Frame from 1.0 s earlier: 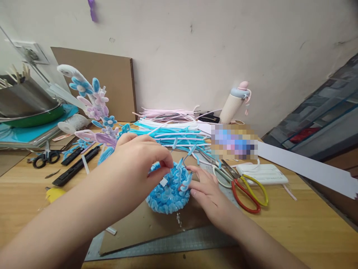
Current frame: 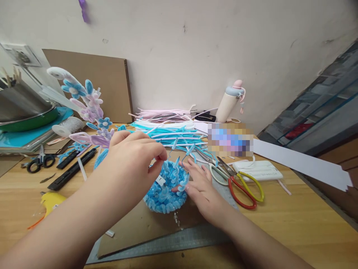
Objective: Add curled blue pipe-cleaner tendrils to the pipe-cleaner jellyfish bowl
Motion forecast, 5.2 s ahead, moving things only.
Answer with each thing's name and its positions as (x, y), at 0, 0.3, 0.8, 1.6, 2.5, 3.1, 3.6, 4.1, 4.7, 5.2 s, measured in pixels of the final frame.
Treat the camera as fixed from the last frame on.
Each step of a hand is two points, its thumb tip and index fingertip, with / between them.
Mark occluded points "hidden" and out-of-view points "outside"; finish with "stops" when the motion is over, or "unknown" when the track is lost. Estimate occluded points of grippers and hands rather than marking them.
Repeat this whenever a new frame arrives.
left hand: (161, 157)/(164, 165) (162, 156)/(164, 165) (163, 156)/(165, 164) (162, 158)/(167, 166) (159, 159)/(162, 166) (155, 160)/(159, 168) (158, 158)/(161, 166) (157, 158)/(160, 167) (157, 158)/(161, 166) (122, 150)/(127, 129)
right hand: (184, 184)/(177, 198) (184, 185)/(177, 198) (182, 187)/(174, 197) (179, 185)/(170, 192) (179, 185)/(168, 191) (193, 181)/(179, 189) (214, 177)/(195, 184) stops

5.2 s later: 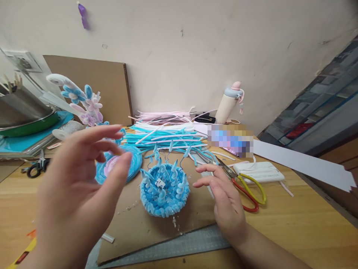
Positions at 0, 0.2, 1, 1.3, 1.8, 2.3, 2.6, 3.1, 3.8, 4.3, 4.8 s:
blue pipe-cleaner jellyfish bowl: (164, 191) (164, 191) (164, 190) (166, 192) (166, 185) (169, 180) (163, 186) (161, 185) (162, 188) stops
left hand: (122, 155)/(126, 134) (129, 208)/(134, 195) (164, 213)/(158, 195) (165, 219)/(162, 197) (133, 203)/(128, 188) (157, 176)/(138, 163) (159, 184)/(144, 171) (156, 182)/(143, 173) (157, 188)/(142, 174) (161, 192)/(145, 176) (161, 190)/(145, 176)
right hand: (213, 181)/(195, 189) (214, 182)/(195, 189) (184, 182)/(183, 176) (182, 192)/(180, 180) (183, 193)/(183, 177) (183, 193)/(185, 174) (179, 196)/(180, 179) (183, 186)/(184, 173) (170, 196)/(176, 177) (167, 193)/(172, 174) (167, 189)/(171, 171)

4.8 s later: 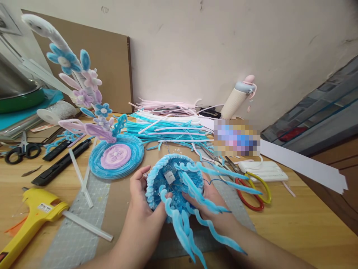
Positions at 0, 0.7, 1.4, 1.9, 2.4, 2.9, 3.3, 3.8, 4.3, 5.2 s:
blue pipe-cleaner jellyfish bowl: (175, 185) (176, 186) (173, 184) (170, 180) (175, 176) (177, 176) stops
left hand: (170, 186)/(150, 170) (170, 189)/(152, 170) (168, 185)/(148, 167) (161, 177)/(146, 161) (145, 181)/(145, 173) (161, 208)/(179, 180) (172, 220)/(185, 186) (161, 213)/(182, 186) (154, 214)/(175, 192) (164, 212)/(178, 190)
right hand: (181, 187)/(180, 166) (180, 185)/(178, 182) (181, 192)/(183, 171) (190, 186)/(186, 174) (194, 180)/(190, 171) (193, 182)/(189, 172) (192, 186)/(190, 169) (193, 185)/(190, 174) (196, 184)/(191, 170) (196, 185)/(192, 169)

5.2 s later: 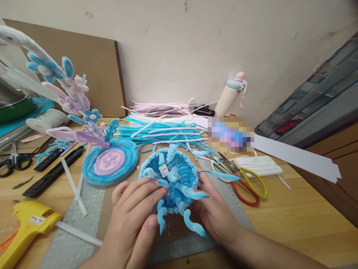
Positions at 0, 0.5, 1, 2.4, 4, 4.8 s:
blue pipe-cleaner jellyfish bowl: (168, 181) (167, 184) (162, 185) (166, 184) stops
left hand: (155, 217)/(169, 193) (155, 206)/(169, 193) (154, 207)/(169, 188) (157, 212)/(176, 185) (157, 212)/(176, 191) (159, 215)/(178, 192)
right hand: (189, 186)/(185, 170) (184, 184)/(183, 168) (189, 200)/(182, 192) (183, 206)/(176, 198) (181, 208)/(168, 182) (183, 198)/(166, 171)

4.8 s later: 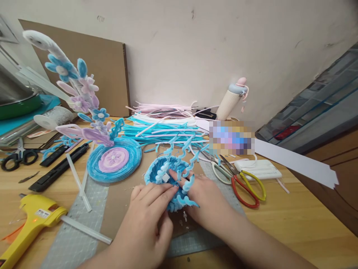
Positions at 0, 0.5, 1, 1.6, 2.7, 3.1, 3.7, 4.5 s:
blue pipe-cleaner jellyfish bowl: (169, 184) (169, 184) (169, 183) (168, 183) (168, 182) (169, 182) (169, 180) (174, 174)
left hand: (163, 212)/(182, 190) (163, 212)/(183, 188) (163, 210)/(182, 187) (163, 211)/(182, 188) (160, 207)/(176, 185) (161, 205)/(174, 187) (163, 208)/(175, 185) (153, 187)/(159, 183)
right hand: (185, 198)/(169, 171) (186, 196)/(171, 171) (186, 199)/(169, 175) (186, 197)/(172, 174) (192, 199)/(174, 181) (194, 175)/(192, 169) (187, 189)/(180, 175) (191, 193)/(189, 176)

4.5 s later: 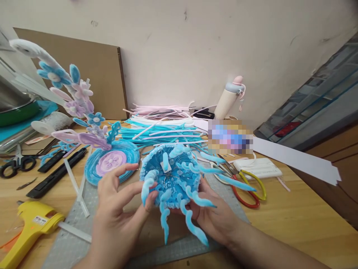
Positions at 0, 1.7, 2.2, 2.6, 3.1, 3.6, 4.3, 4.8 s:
blue pipe-cleaner jellyfish bowl: (170, 177) (165, 184) (167, 185) (166, 186) (163, 184) stops
right hand: (188, 195)/(186, 178) (179, 211)/(178, 176) (181, 215)/(177, 178) (176, 210)/(177, 178) (174, 213)/(174, 183) (173, 211)/(173, 187) (174, 210)/(173, 187) (172, 216)/(173, 186)

